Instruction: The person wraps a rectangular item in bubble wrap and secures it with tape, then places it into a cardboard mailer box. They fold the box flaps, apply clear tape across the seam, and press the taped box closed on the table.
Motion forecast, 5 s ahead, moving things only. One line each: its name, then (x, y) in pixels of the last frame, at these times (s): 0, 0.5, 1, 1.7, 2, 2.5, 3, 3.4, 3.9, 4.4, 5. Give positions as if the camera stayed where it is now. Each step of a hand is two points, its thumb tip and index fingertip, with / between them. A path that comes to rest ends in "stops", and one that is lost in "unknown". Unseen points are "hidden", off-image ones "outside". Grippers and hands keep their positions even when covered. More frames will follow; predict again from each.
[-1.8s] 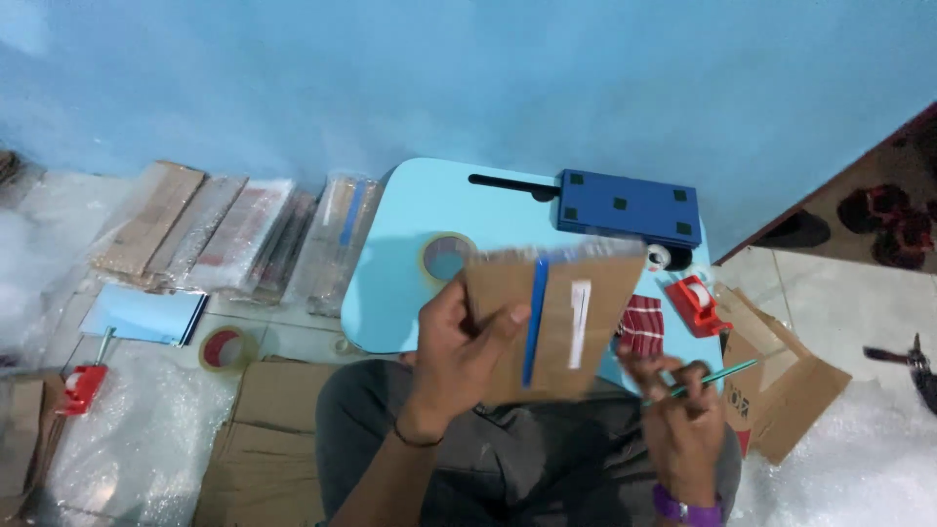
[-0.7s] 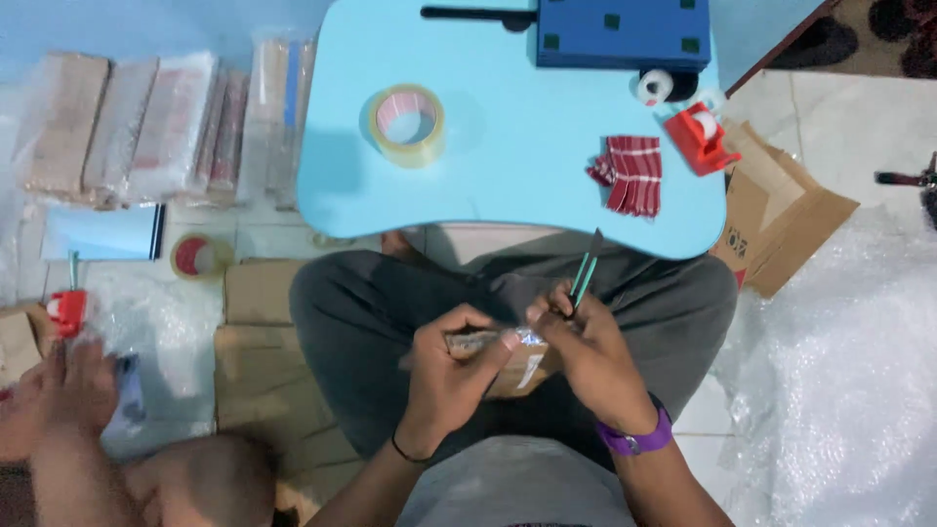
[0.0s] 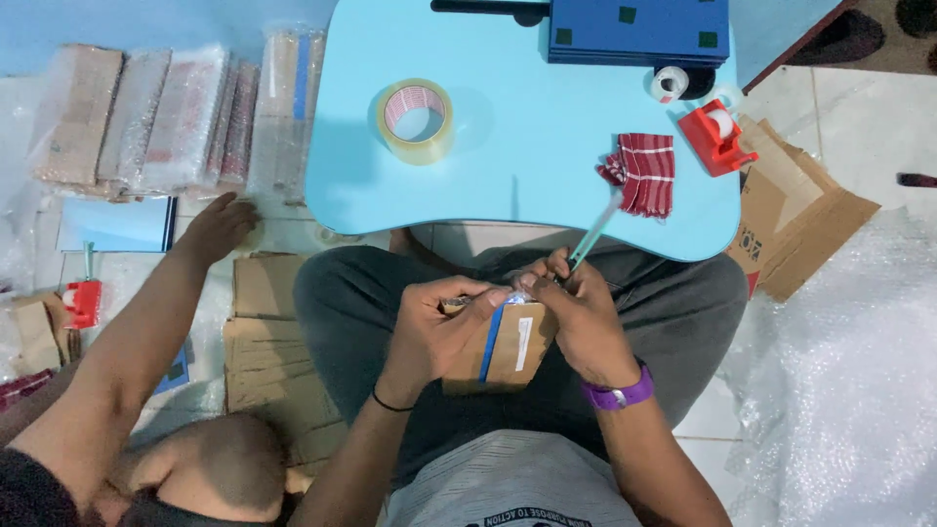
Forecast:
brown cardboard mailer box: (502, 346) (493, 338) (497, 313) (450, 272) (437, 259) (516, 223) (444, 258) (427, 265) (439, 215) (433, 176) (443, 172)
green utility knife: (589, 240) (570, 308) (603, 227) (628, 141) (630, 157) stops
large clear packing tape roll: (416, 120) (416, 120) (416, 120) (416, 120) (416, 120) (416, 120) (416, 120) (416, 120) (415, 99) (598, 90) (601, 76)
left hand: (497, 294)/(500, 299) (497, 294)/(507, 289) (494, 313)/(473, 243) (417, 271)/(414, 249) (420, 267)/(407, 246) (430, 288)/(383, 251) (425, 281)/(433, 265) (422, 305)/(417, 278) (456, 257)/(459, 246) (456, 219)/(478, 240) (473, 282)/(484, 286)
right hand: (523, 275)/(557, 279) (526, 299)/(568, 312) (554, 244)/(575, 253) (608, 206)/(631, 167) (532, 369)/(531, 286) (540, 300)/(542, 271) (526, 319)/(480, 282) (463, 168)/(443, 122) (450, 125)/(433, 105) (625, 89)/(617, 101) (584, 74)/(613, 68)

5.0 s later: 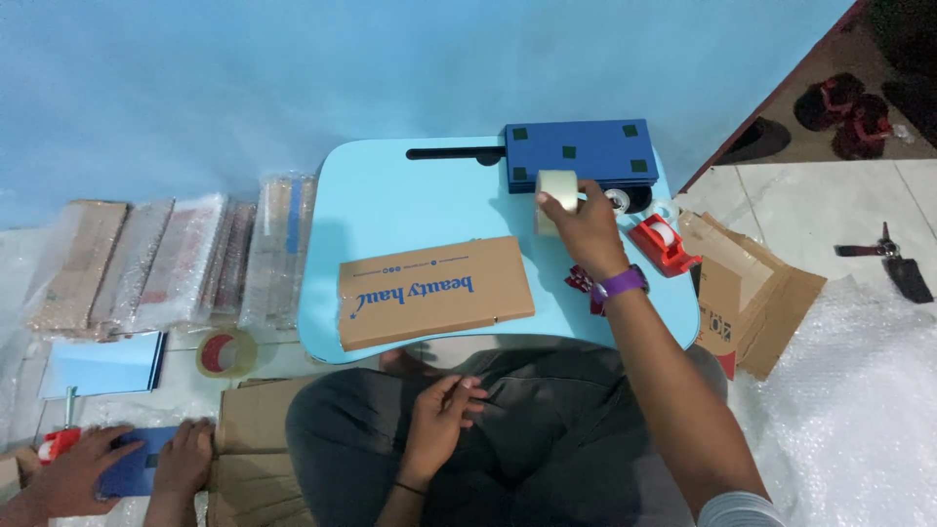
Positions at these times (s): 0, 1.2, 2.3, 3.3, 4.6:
brown cardboard mailer box: (435, 291) (435, 291) (432, 276) (426, 313) (428, 342)
green utility knife: (594, 258) (594, 258) (594, 258) (594, 258) (515, 335)
large clear packing tape roll: (556, 201) (674, 301) stops
left hand: (468, 383)/(479, 385) (484, 400)/(486, 384) (407, 335)/(374, 289) (480, 356)/(351, 268) (498, 363)/(401, 317)
right hand: (543, 197)/(567, 188) (634, 323)/(662, 305) (465, 313)/(469, 269) (497, 381)/(484, 339) (523, 362)/(521, 325)

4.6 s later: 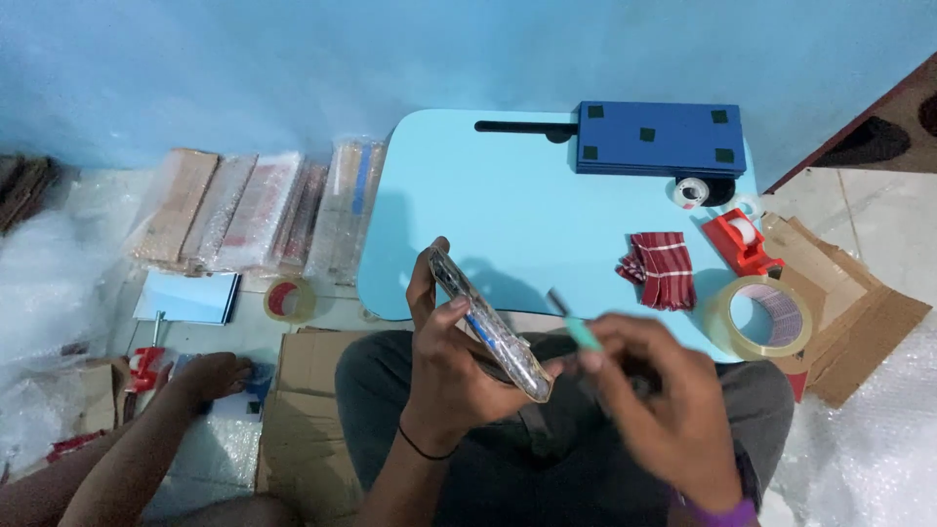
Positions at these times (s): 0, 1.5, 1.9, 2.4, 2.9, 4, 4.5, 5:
brown cardboard mailer box: (490, 325) (505, 343) (455, 336) (485, 376) (539, 422) (485, 284) (495, 253) (497, 253)
green utility knife: (581, 331) (634, 331) (638, 233) (640, 227) stops
left hand: (558, 357)/(467, 296) (562, 391)/(516, 316) (509, 409)/(441, 313) (256, 379)/(259, 377) (393, 352)/(415, 358) (359, 280)/(358, 265) (441, 304)/(398, 246) (449, 304)/(395, 247)
right hand: (587, 360)/(588, 321) (660, 349)/(650, 336) (647, 254)/(640, 235) (637, 258)/(643, 233) (611, 304)/(540, 263) (568, 325)/(578, 298) (562, 275)/(583, 231) (564, 279)/(576, 244)

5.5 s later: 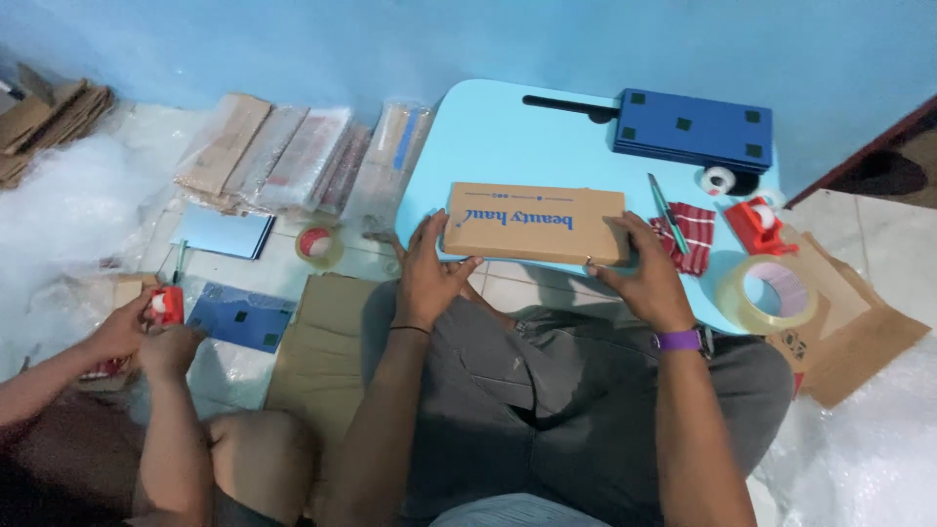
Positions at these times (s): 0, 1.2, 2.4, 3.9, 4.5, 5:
brown cardboard mailer box: (536, 224) (527, 184) (524, 184) (526, 182) (533, 185) (538, 186)
left hand: (477, 261)/(443, 215) (466, 200)/(439, 171) (476, 210)/(439, 176) (459, 210)/(439, 171) (460, 194)/(450, 166) (485, 209)/(433, 166)
right hand: (593, 273)/(615, 222) (593, 209)/(617, 174) (583, 217)/(605, 182) (600, 205)/(622, 169) (606, 201)/(622, 173) (600, 204)/(632, 164)

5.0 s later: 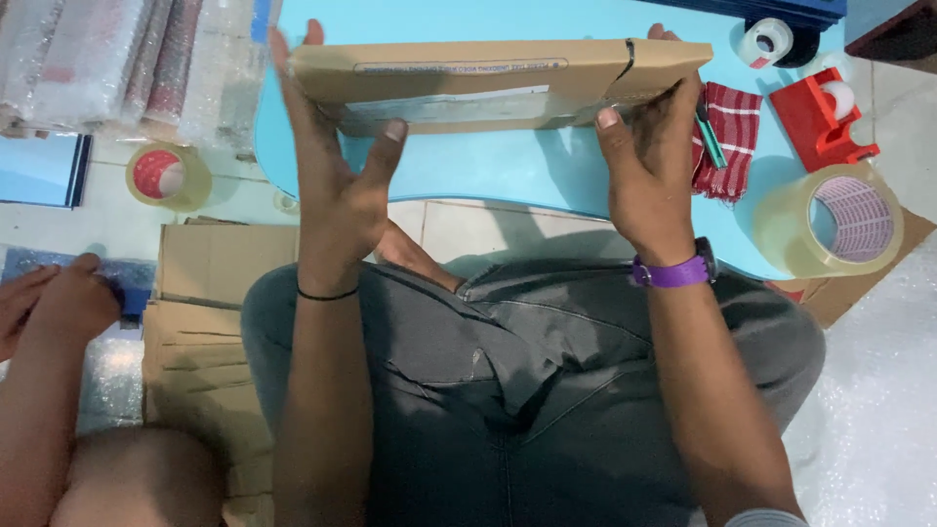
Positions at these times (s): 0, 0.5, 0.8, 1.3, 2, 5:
brown cardboard mailer box: (498, 83) (487, 56) (455, 45) outside (477, 5) (479, 94)
left hand: (405, 128)/(283, 42) (386, 95)/(330, 35) (371, 82)/(312, 36) (362, 43)/outside (384, 65)/(335, 10) (375, 131)/(334, 79)
right hand: (600, 115)/(668, 40) (621, 161)/(680, 111) (435, 244)/(437, 218) (397, 162)/(386, 167) (466, 204)/(473, 203) unknown

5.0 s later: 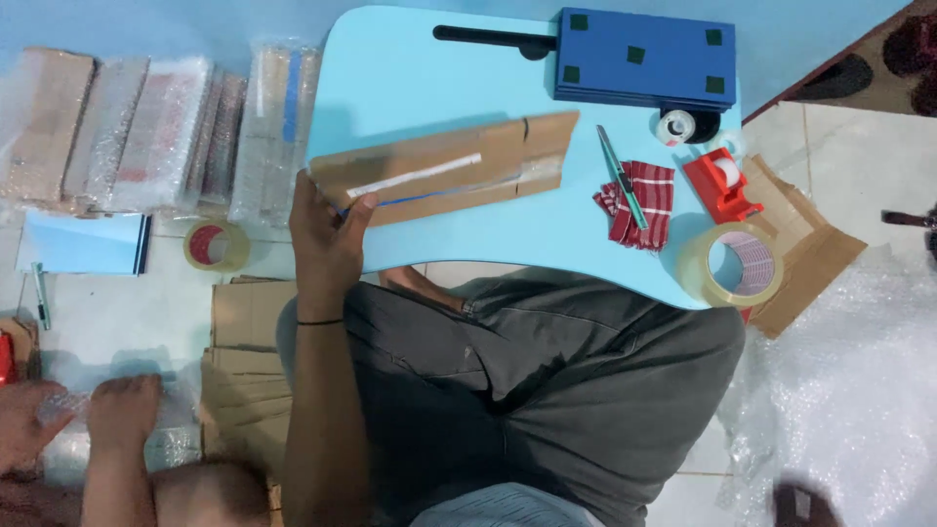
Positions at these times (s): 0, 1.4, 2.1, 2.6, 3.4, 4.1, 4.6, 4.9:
brown cardboard mailer box: (447, 168) (415, 158) (426, 160) (449, 160) (467, 206) (484, 208) (476, 209) (476, 211)
left hand: (375, 200)/(345, 167) (357, 134)/(360, 139) (390, 152)/(395, 129) (418, 182)/(417, 124) (457, 232)/(429, 187) (433, 209)/(392, 168) (425, 193)/(393, 163) (449, 203)/(411, 171)

